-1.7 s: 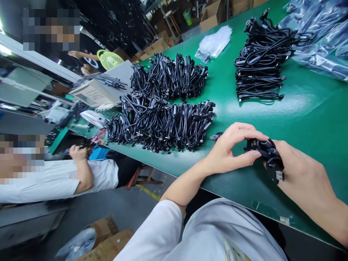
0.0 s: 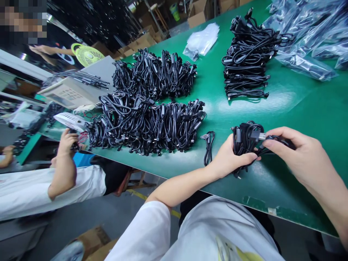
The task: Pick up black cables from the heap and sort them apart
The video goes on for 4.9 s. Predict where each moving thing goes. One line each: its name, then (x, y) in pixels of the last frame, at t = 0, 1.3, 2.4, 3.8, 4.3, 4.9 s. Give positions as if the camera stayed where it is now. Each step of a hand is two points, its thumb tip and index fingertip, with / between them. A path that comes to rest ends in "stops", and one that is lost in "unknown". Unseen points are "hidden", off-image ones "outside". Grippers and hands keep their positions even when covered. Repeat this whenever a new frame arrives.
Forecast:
bunch of coiled black cables: (249, 145) (253, 148) (260, 154) (256, 156) (257, 155) (259, 152)
left hand: (262, 154)/(249, 139) (265, 164)/(256, 147) (259, 167)/(271, 156) (265, 166)/(264, 156) (265, 163)/(262, 157) (267, 169)/(263, 154)
right hand: (264, 139)/(265, 137) (257, 150)/(269, 132) unknown

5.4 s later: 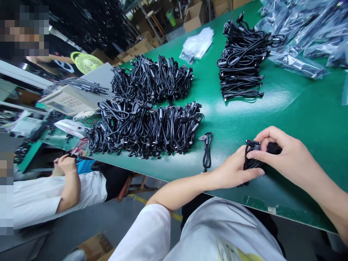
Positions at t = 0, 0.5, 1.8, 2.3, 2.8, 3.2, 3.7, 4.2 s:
bunch of coiled black cables: (257, 156) (236, 133) (290, 129) (287, 135) (284, 137) (281, 140) (280, 138) (290, 132)
left hand: (269, 172)/(269, 152) (241, 138)/(244, 137) (263, 167)/(256, 153) (257, 155)/(254, 152) (256, 153)/(253, 147) (267, 169)/(259, 149) (266, 171)/(256, 152) (273, 183)/(268, 165)
right hand: (248, 148)/(257, 145) (274, 128)/(274, 117) (266, 135)/(297, 121) (271, 129)/(295, 124) (272, 126)/(282, 121) (274, 124)/(275, 125) (272, 124)/(274, 126) (285, 121)/(287, 125)

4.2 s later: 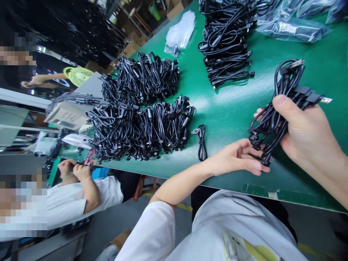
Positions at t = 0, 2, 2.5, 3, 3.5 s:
bunch of coiled black cables: (281, 109) hidden (290, 106) (281, 113) (222, 59)
left hand: (267, 168)/(263, 149) (264, 161)/(257, 150) (270, 164)/(259, 154) (269, 158)/(265, 154) (267, 159)/(272, 151)

